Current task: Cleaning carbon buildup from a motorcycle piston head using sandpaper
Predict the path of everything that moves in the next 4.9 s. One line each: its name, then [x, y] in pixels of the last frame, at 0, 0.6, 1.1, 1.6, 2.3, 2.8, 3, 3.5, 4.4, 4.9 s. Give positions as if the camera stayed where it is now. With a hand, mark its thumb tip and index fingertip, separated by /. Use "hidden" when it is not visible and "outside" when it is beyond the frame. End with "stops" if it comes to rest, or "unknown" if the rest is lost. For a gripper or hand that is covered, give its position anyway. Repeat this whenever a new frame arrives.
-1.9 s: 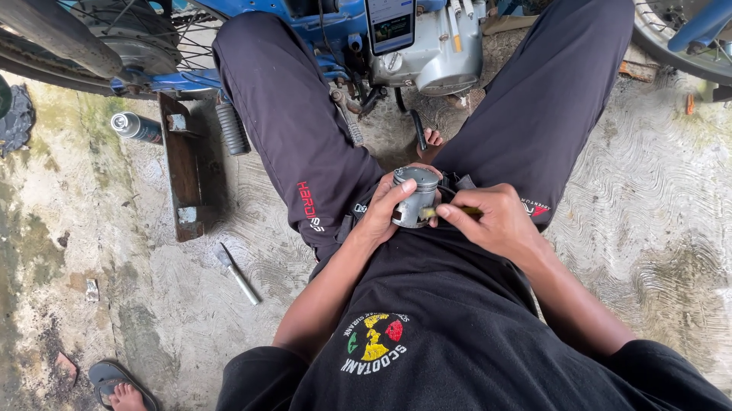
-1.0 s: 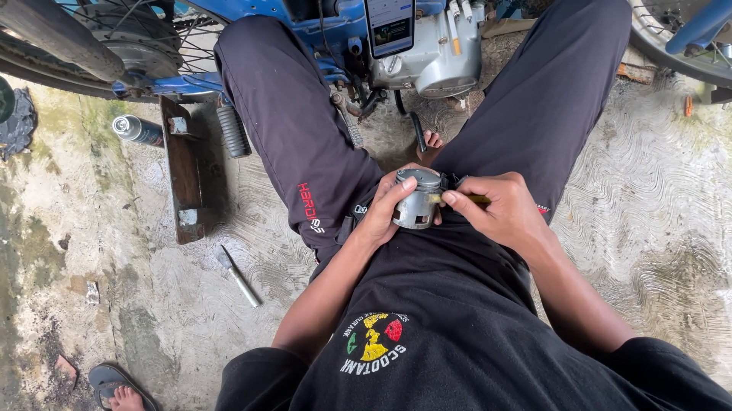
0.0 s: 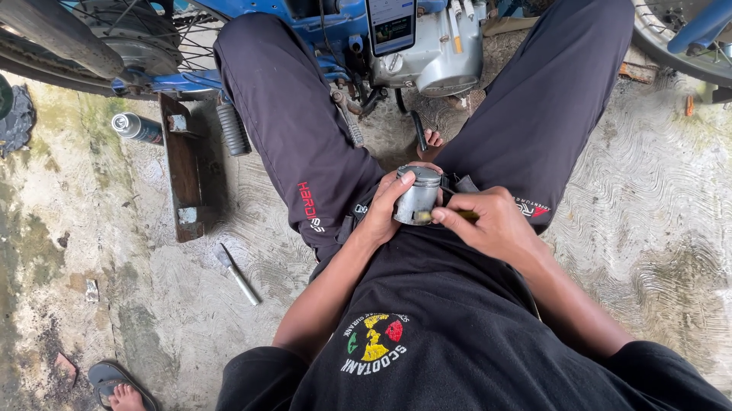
folded yellowish sandpaper strip: [444, 215] [444, 213] [445, 212] [455, 198] [448, 203] [443, 214] [451, 200] [450, 202] [444, 214] [452, 201]
right hand: [435, 213]/[454, 230] [434, 210]/[453, 227] [438, 209]/[455, 226] [448, 192]/[461, 214] [440, 199]/[455, 220] [432, 213]/[451, 230] [443, 198]/[457, 217] [441, 198]/[453, 219] [435, 211]/[449, 228] [443, 198]/[456, 216]

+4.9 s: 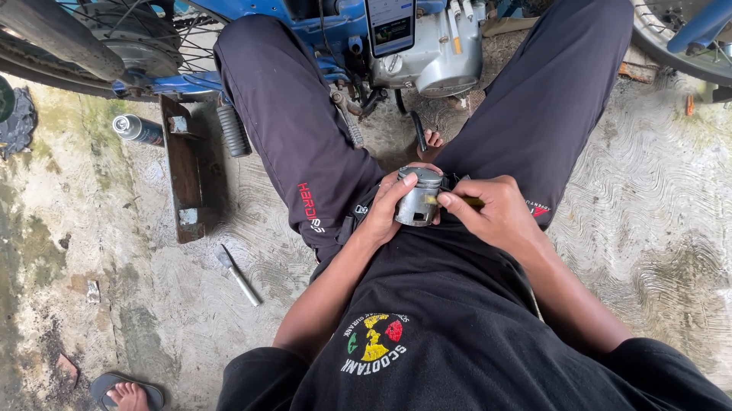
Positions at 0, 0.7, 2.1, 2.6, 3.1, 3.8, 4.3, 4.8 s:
folded yellowish sandpaper strip: [451, 200] [439, 220] [441, 213] [449, 201] [442, 212] [439, 217] [452, 200] [443, 209]
right hand: [442, 198]/[455, 215] [431, 215]/[447, 230] [433, 208]/[448, 228] [442, 194]/[458, 218] [432, 209]/[451, 226] [430, 211]/[448, 228] [445, 193]/[458, 213] [435, 204]/[452, 223]

